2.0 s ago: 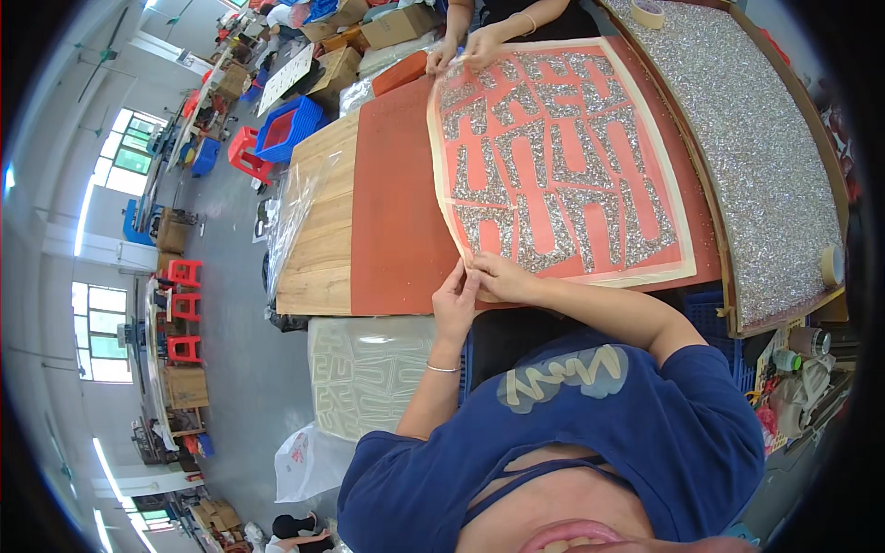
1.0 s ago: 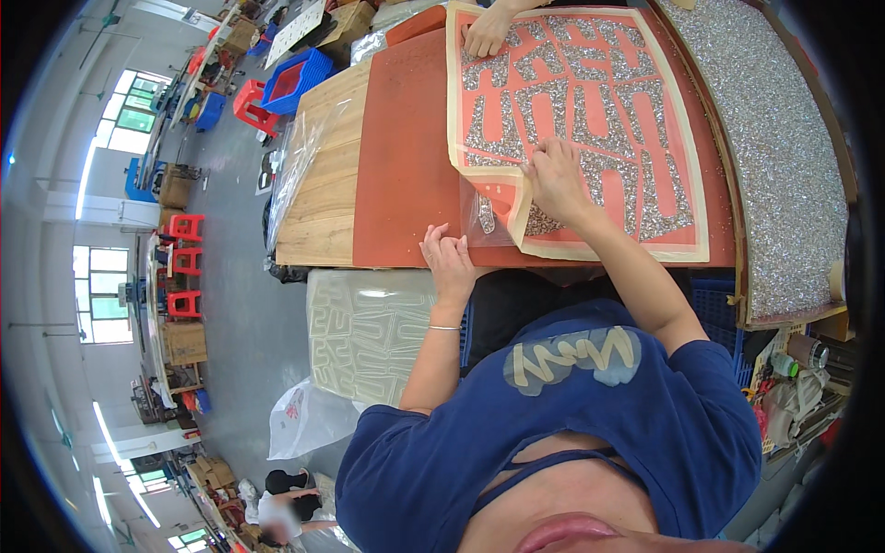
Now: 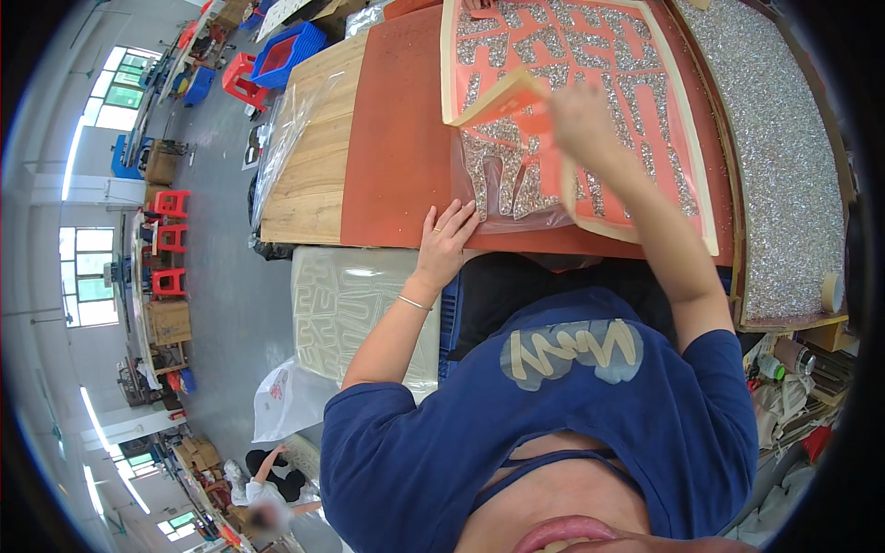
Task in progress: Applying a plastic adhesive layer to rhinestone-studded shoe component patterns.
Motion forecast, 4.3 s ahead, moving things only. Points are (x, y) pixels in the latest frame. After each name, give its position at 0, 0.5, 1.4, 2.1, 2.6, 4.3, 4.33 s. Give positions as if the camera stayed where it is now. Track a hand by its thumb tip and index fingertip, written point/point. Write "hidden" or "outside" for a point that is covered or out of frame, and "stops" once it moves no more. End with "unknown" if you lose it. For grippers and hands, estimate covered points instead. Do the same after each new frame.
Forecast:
pink stencil sheet with cream taped border: (581, 111) (570, 112) (590, 106) (598, 120) (588, 120) (561, 115) (560, 115)
long pink stencil insert strip: (551, 136) (551, 136) hidden hidden hidden (536, 134) (538, 122)
left hand: (463, 237)/(479, 215) (430, 165)/(422, 149) (478, 116)/(476, 117) (451, 144)/(446, 133) (496, 183)/(496, 164) (530, 218)/(524, 192) (529, 218)/(525, 192)
right hand: (556, 112)/(560, 112) (514, 184)/(521, 185) (453, 95)/(494, 117) (527, 71)/(545, 85) (485, 94)/(495, 114) (550, 167)/(552, 163) (553, 149)/(555, 145)

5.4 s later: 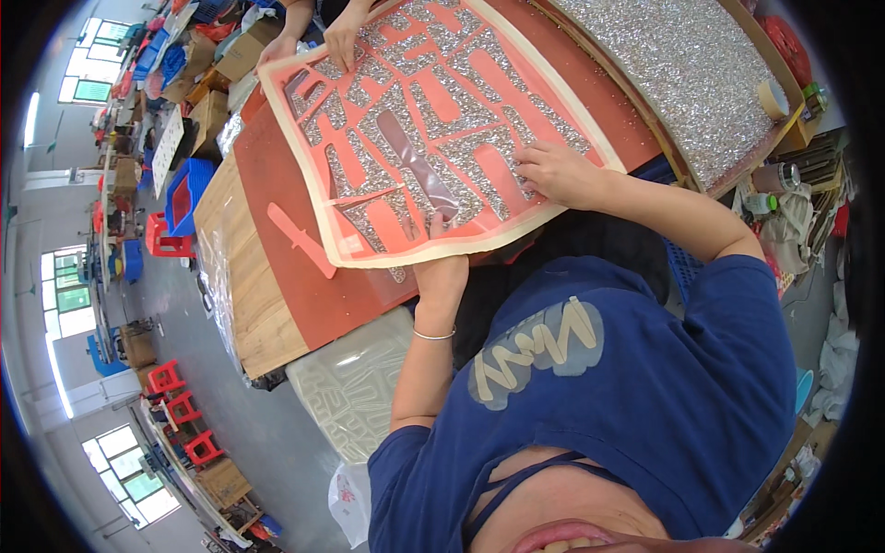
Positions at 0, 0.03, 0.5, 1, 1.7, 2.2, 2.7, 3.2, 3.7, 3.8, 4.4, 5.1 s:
pink stencil sheet with cream taped border: (429, 127) (429, 125) (424, 116) (422, 94) (405, 94) (395, 109) (410, 112) (405, 108) (406, 116) (406, 117) (410, 115) (408, 106)
left hand: (458, 233)/(438, 216) (458, 233)/(442, 217) (482, 228)/(454, 205) (489, 236)/(489, 205) (533, 247)/(515, 202) (456, 221)/(455, 202) (392, 166)/(404, 163) (389, 146)/(377, 146) (371, 184)/(364, 180) (365, 181)/(359, 175) (370, 157)/(383, 156) (350, 140)/(365, 132)
right hand: (527, 193)/(521, 175) (527, 200)/(520, 177) (502, 228)/(495, 210) (501, 218)/(494, 206) (518, 157)/(521, 154) (504, 167)/(474, 153) (491, 185)/(471, 170) (429, 160)/(426, 146) (420, 147)/(413, 140) (423, 148)/(417, 140) (431, 151)/(424, 145) (417, 124)/(412, 111)

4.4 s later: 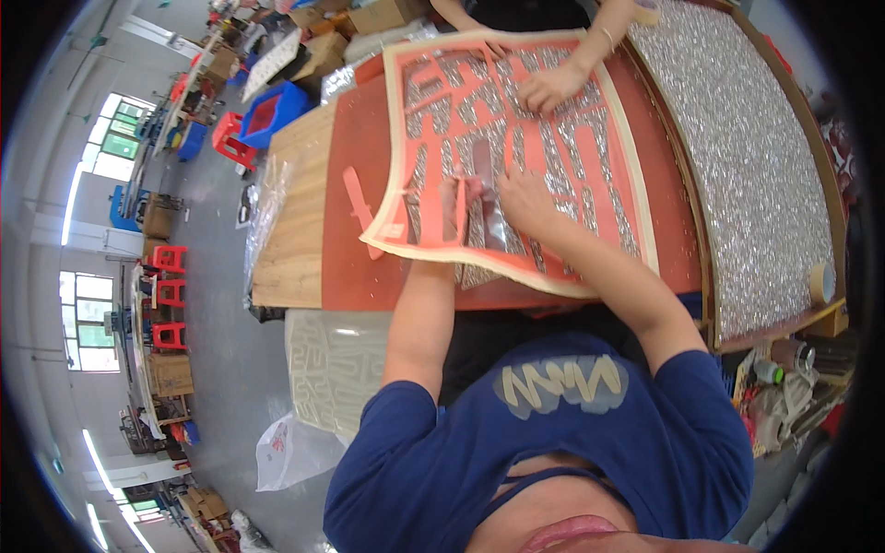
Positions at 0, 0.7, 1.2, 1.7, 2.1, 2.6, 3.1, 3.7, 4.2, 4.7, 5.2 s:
pink stencil sheet with cream taped border: (509, 155) (511, 147) (532, 157) (532, 154) (532, 173) (541, 155) (527, 179) (499, 161) (506, 154) (512, 162) (512, 164)
long pink stencil insert strip: (593, 180) (593, 180) (593, 180) (593, 180) (593, 180) (593, 180) (593, 180) (593, 180) (600, 186) (631, 62) (655, 167)
left hand: (458, 174)/(469, 178) (449, 151)/(464, 151) (533, 176)/(554, 177) (567, 173)/(579, 181) (538, 194)/(542, 200) (597, 268)/(592, 230) (589, 274)/(590, 247) (605, 279)/(606, 249) (599, 289)/(601, 259) (598, 280)/(599, 247) (601, 282)/(605, 250)
right hand: (512, 195)/(508, 186) (512, 167)/(513, 153) (546, 174)/(541, 158) (615, 225)/(618, 222) (596, 285)/(594, 253) (630, 191)/(623, 182) (608, 255)/(606, 241) (614, 248)/(610, 234) (609, 253)/(607, 237) (677, 60)/(676, 54) (648, 267)/(653, 227)

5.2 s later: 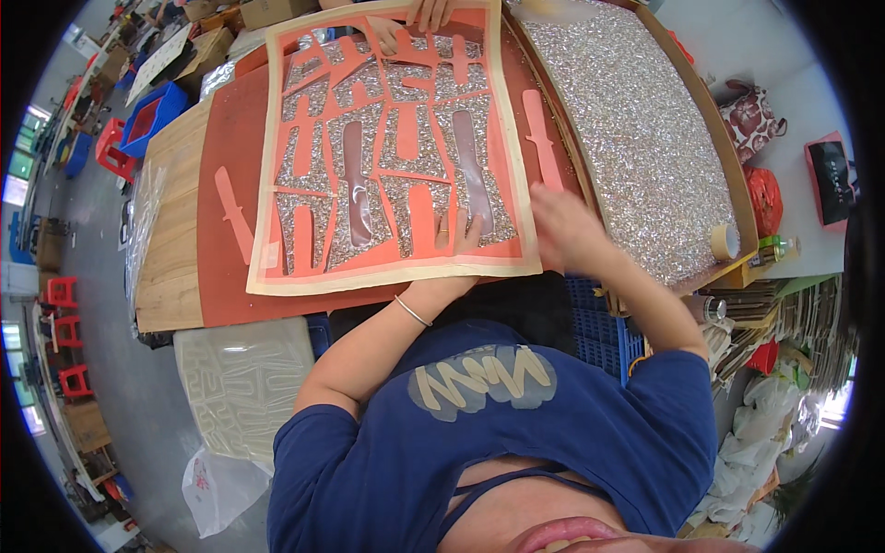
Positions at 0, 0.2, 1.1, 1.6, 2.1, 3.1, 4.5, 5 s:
pink stencil sheet with cream taped border: (387, 149) (380, 137) (389, 31) (325, 95) (341, 117) (345, 129) (340, 132) (338, 131)
left hand: (488, 263)/(490, 229) (493, 263)/(496, 235) (501, 260)/(479, 215) (506, 265)/(473, 221) (493, 250)/(477, 233) (489, 263)/(474, 247) (473, 200)/(451, 156) (475, 185)/(441, 153)
right hand: (538, 242)/(540, 202) (521, 265)/(511, 240) outside (587, 28)/(572, 21) (588, 134)/(574, 118) (558, 154)/(542, 137) (560, 127)/(544, 108) (541, 54)/(522, 42)

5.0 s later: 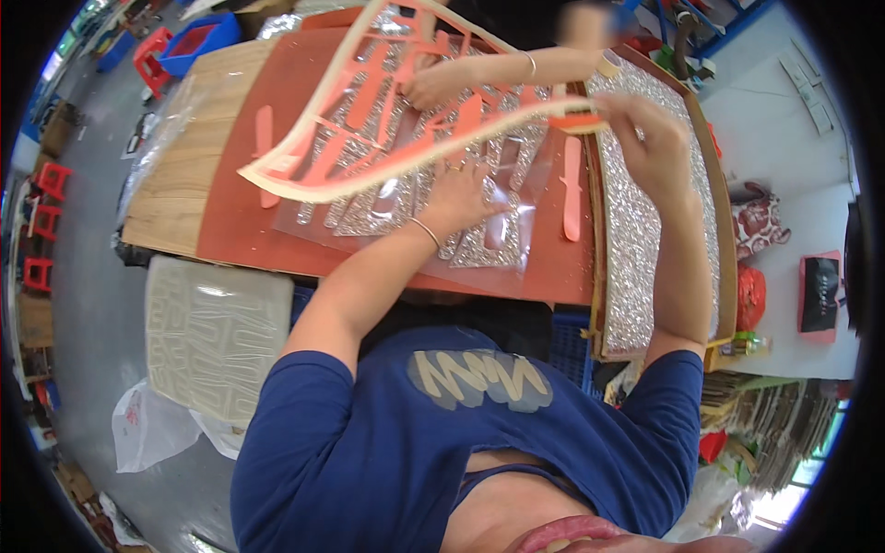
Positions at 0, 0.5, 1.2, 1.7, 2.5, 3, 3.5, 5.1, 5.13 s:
pink stencil sheet with cream taped border: (422, 111) (407, 100) (422, 151) (428, 143) (446, 133) (583, 34) (658, 61) (644, 183) (644, 187)
right hand: (617, 113)/(606, 98) (579, 187)/(566, 178) (456, 154)/(456, 156) (450, 154)/(453, 150) (454, 182)/(462, 143) (732, 108)/(724, 88) (783, 115)/(787, 103) (616, 271)/(611, 250) (583, 267)/(574, 249)

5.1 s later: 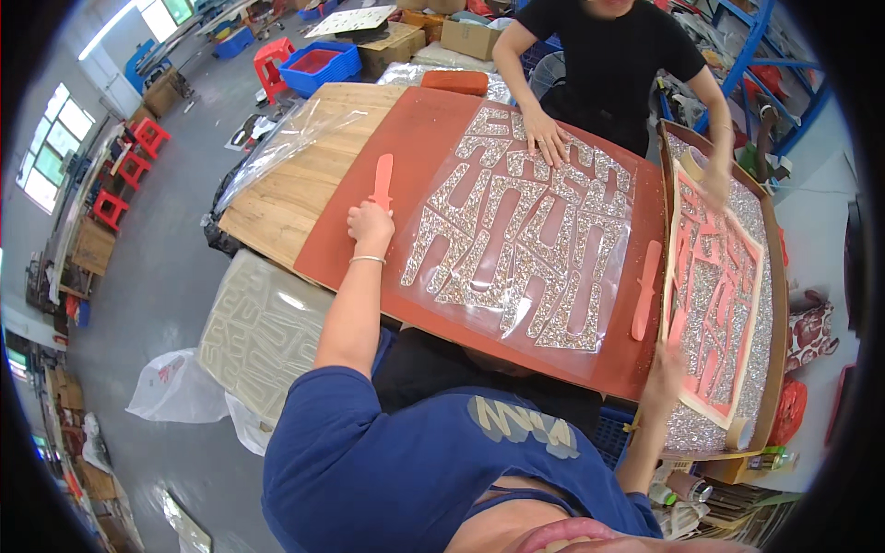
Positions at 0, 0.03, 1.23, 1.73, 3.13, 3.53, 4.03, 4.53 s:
long pink stencil insert strip: (380, 198) (381, 199) (321, 194) stops
left hand: (389, 213)/(366, 208) (391, 215)/(367, 210) (426, 236)/(396, 230) (411, 224)/(404, 228) (400, 226)/(392, 219) stops
right hand: (671, 373)/(670, 352) (643, 365)/(639, 347) (604, 335)/(614, 321) (613, 324)/(609, 328) (605, 319)/(604, 312) (603, 315)/(601, 307) (606, 317)/(602, 312) (626, 363)/(628, 352)

